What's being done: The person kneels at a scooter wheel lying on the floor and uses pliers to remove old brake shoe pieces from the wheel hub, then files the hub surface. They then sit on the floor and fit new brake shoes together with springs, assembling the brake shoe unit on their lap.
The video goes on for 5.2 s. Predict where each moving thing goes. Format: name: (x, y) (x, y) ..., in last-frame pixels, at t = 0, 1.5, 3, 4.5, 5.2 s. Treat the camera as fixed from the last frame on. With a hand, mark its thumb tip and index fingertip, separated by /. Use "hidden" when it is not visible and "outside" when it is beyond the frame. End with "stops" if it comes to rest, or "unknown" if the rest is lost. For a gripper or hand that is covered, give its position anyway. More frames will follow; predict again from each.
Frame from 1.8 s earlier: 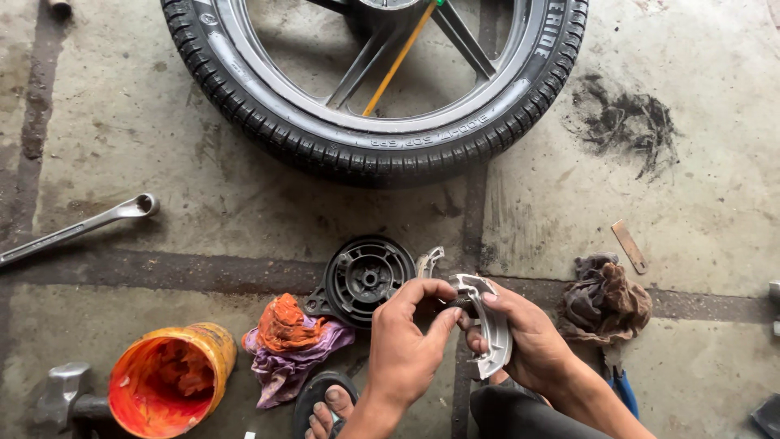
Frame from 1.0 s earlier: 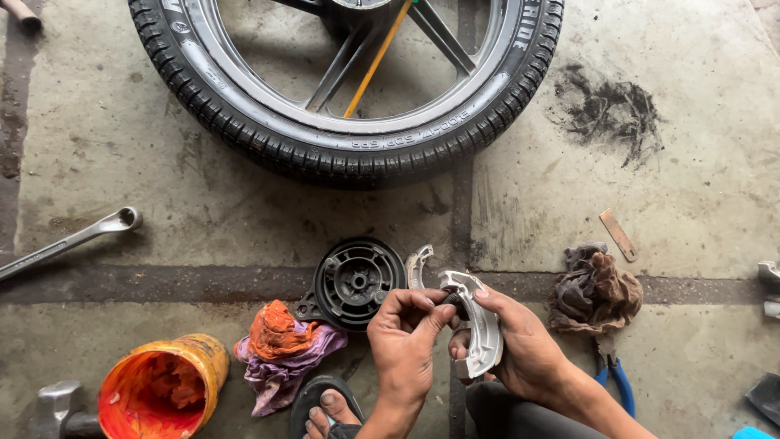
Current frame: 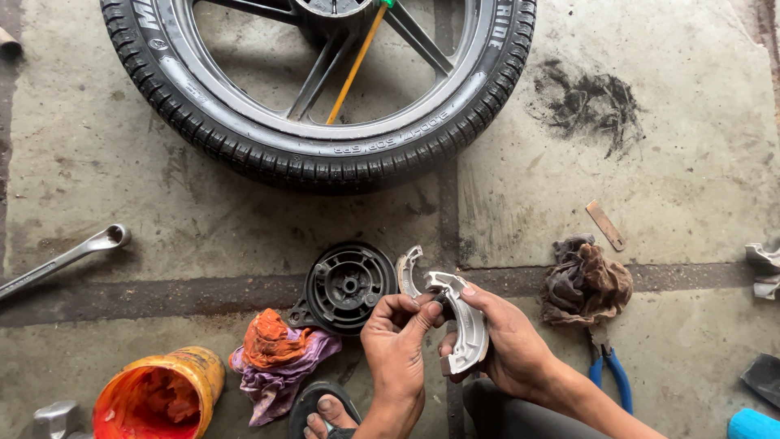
silver curved brake shoe: (470, 323) (512, 323) (503, 324) (523, 353) (495, 330)
silver curved brake shoe: (405, 271) (423, 273) (450, 355) (449, 364) (447, 356)
small black spring: (435, 299) (487, 295) (479, 322) (477, 330) (469, 327)
left hand: (434, 305)/(418, 307) (413, 268)/(396, 249) (459, 331)/(453, 291) (457, 350)/(456, 304) (446, 324)/(463, 311)
right hand: (470, 287)/(437, 291) (497, 296)/(496, 297) (495, 342)/(496, 309) (499, 341)/(499, 313) (480, 344)/(487, 318)

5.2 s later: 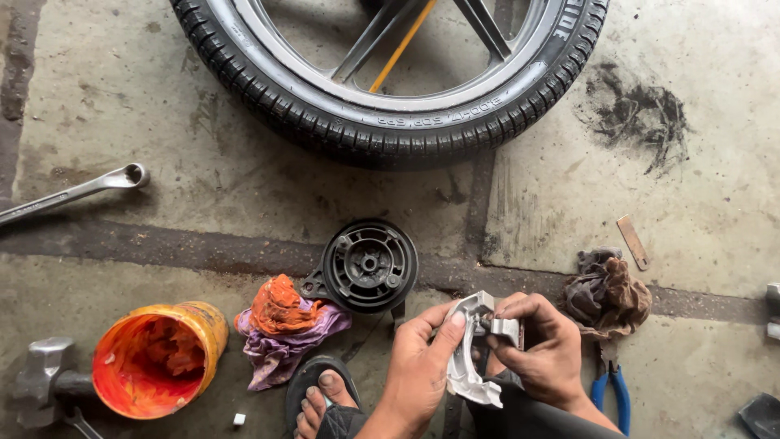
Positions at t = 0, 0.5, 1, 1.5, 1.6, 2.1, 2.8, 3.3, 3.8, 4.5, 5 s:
silver curved brake shoe: (507, 332) (512, 302) (483, 320) (497, 397) (498, 388) (494, 384) (481, 318) (480, 351) (485, 331) (472, 344) (470, 345)
silver curved brake shoe: (459, 350) (415, 356) (438, 361) (431, 365) (433, 364) (421, 369) (396, 347) (412, 345) (416, 349) (421, 356) (423, 358)
small black spring: (483, 324) hidden hidden hidden hidden (467, 348) (414, 311) (447, 316) (445, 317) (449, 320) (451, 324)
left hand: (463, 318)/(480, 307) (418, 316)/(434, 298) (481, 351)/(467, 325) (467, 364)/(458, 337) (468, 366)/(460, 339) (457, 353)/(449, 322) (409, 323)/(400, 294) (440, 323)/(425, 293) (440, 324)/(424, 302) (440, 329)/(429, 308) (440, 332)/(430, 314)
right hand: (490, 343)/(501, 318) (501, 337)/(518, 338) (477, 354)/(494, 347) (480, 366)/(474, 341) (484, 359)/(477, 337) (488, 346)/(471, 326) (482, 375)/(494, 353) (522, 350)/(467, 319) (481, 334)/(474, 301) (461, 333)/(470, 312) (460, 336)/(465, 313)

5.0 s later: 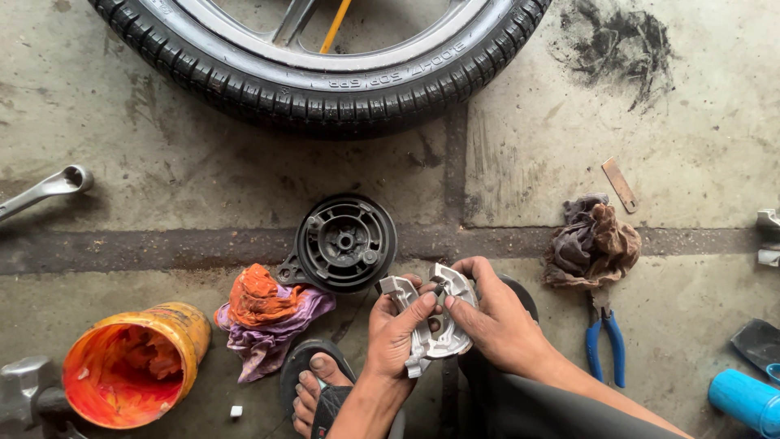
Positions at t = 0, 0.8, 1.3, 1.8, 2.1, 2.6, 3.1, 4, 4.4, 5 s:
silver curved brake shoe: (459, 307) (465, 303) (475, 333) (483, 337) (483, 336) (469, 335) (477, 314) (482, 300) (481, 299) (511, 316)
silver curved brake shoe: (414, 326) (412, 326) (406, 331) (408, 320) (409, 320) (408, 335) (414, 324) (441, 326) (442, 323) (432, 328)
small black spring: (439, 289) (439, 290) (445, 298) (443, 302) (442, 305) (441, 309) (451, 303) (457, 294) stops
left hand: (429, 298)/(417, 281) (432, 298)/(418, 280) (440, 303)/(423, 280) (437, 318)/(428, 283) (440, 317)/(431, 288) (434, 306)/(429, 295) (412, 294)/(427, 288) (429, 295)/(444, 283) (430, 295)/(443, 278) (432, 299)/(440, 269)
right hand: (449, 300)/(453, 276) (450, 297)/(449, 271) (451, 305)/(450, 297) (458, 304)/(455, 303) (457, 305)/(455, 299) (450, 308)/(447, 293) (465, 302)/(463, 284) (472, 312)/(471, 286) (471, 311)/(470, 286) (478, 288)/(466, 269)

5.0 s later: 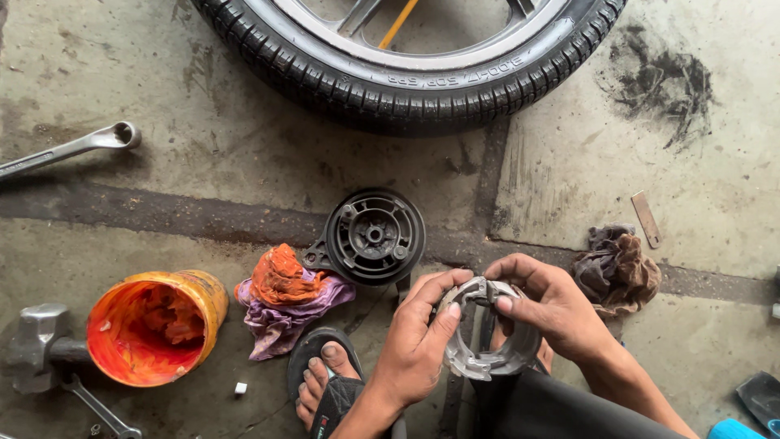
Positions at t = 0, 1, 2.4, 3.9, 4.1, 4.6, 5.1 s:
silver curved brake shoe: (526, 333) (520, 342) (517, 295) (512, 336) (511, 335) (528, 325) (554, 295)
silver curved brake shoe: (451, 333) (444, 332) (452, 276) (449, 326) (448, 325) (458, 319) (482, 279)
small black spring: (480, 301) (473, 307) (477, 309) (479, 354) (477, 352) (492, 345) (510, 311)
left hand: (455, 304)/(465, 277) (459, 317)/(460, 283) (474, 314)/(470, 298) (480, 297)/(481, 272) (478, 297)/(479, 272) (486, 259)/(484, 243) (439, 180)/(446, 176)
right hand: (497, 301)/(486, 281) (482, 299)/(476, 293) (521, 264)/(516, 245) (497, 297)/(487, 281) (494, 297)/(485, 282) (514, 284)/(502, 271) (553, 258)/(537, 249)

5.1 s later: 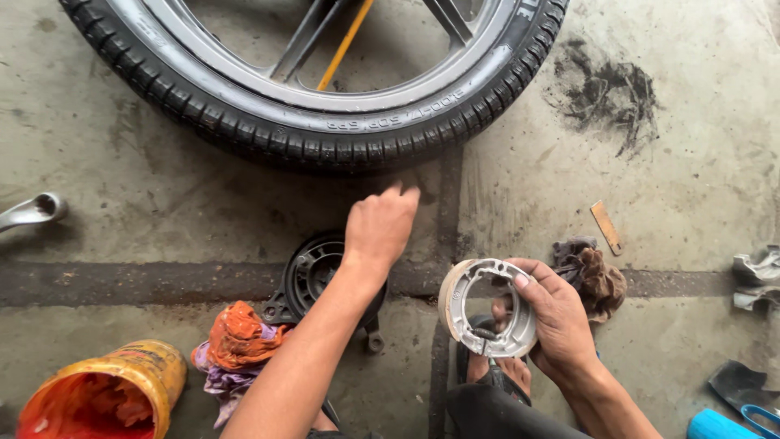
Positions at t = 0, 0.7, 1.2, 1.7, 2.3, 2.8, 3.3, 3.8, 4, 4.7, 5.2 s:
silver curved brake shoe: (525, 313) (514, 302) (515, 301) (514, 301) (500, 314) (483, 327) (500, 338) (494, 346) (496, 347) (484, 338) (485, 332)
silver curved brake shoe: (453, 304) (475, 254) (472, 252) (464, 253) (437, 308) (425, 327) (435, 337) (440, 338) (443, 337) (448, 329) (448, 327)
small black spring: (484, 334) hidden hidden hidden (461, 336) (453, 349) (468, 362) (474, 368) (479, 367) stops
small black spring: hidden hidden hidden hidden (468, 284) (453, 297) (468, 306) (472, 315) (473, 314) (475, 305) (468, 302)
left hand: (401, 205)/(407, 201) (489, 286)/(486, 283) (487, 287)/(486, 286) (486, 293)/(483, 285) (458, 281)/(450, 260) (442, 295)/(428, 274) (449, 299)/(446, 286) (450, 300)/(453, 293) (448, 299)/(452, 289) (448, 297)/(448, 288) (440, 295)/(443, 289)
right hand: (520, 276)/(505, 267) (515, 265)/(497, 256) (518, 263)/(496, 254) (515, 266)/(495, 256) (495, 276)/(478, 269) (459, 298)/(457, 288) (476, 311)/(463, 303) (488, 318)/(474, 299) (488, 315)/(473, 300) (493, 314)/(485, 297) (484, 304)/(475, 290)

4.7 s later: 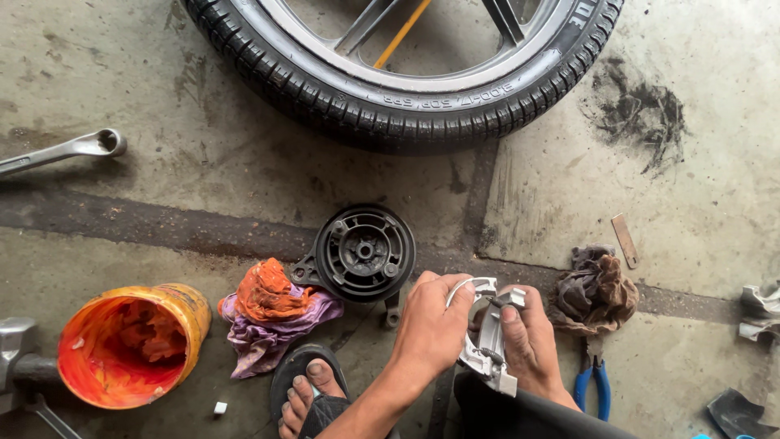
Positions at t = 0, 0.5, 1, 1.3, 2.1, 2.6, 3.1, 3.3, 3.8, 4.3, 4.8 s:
silver curved brake shoe: (494, 334) (494, 330) (504, 328) (502, 336) (494, 344) (480, 347) (490, 327) (500, 325) (513, 319) (507, 314) (509, 311)
silver curved brake shoe: (463, 317) (462, 316) (474, 314) (461, 309) (456, 311) (455, 311) (462, 302) (469, 304) (478, 303) (469, 301) (471, 299)
small black spring: (490, 355) (486, 354) (483, 354) (481, 354) (475, 362) (472, 363) hidden hidden hidden hidden hidden
small black spring: (490, 300) (482, 297) (492, 297) (494, 302) (494, 311) (492, 315) (500, 313) (505, 313) (512, 313) stops
left hand: (468, 285)/(466, 279) (460, 284)/(461, 280) (467, 281)/(475, 261) (488, 310)/(486, 277) (483, 314)/(484, 284) (483, 314)/(482, 291) (475, 299)/(475, 285) (482, 300)/(480, 286) (493, 301)/(490, 284) (482, 292)/(489, 277) (485, 291)/(493, 275)
right hand: (506, 311)/(498, 296) (496, 302)/(488, 288) (502, 300)/(494, 288) (508, 308)/(504, 292) (503, 318)/(501, 298) (497, 329)/(495, 307) (502, 323)/(518, 303) (502, 323)/(529, 303) (512, 322)/(545, 306) (509, 319)/(537, 300) (518, 322)/(545, 303)

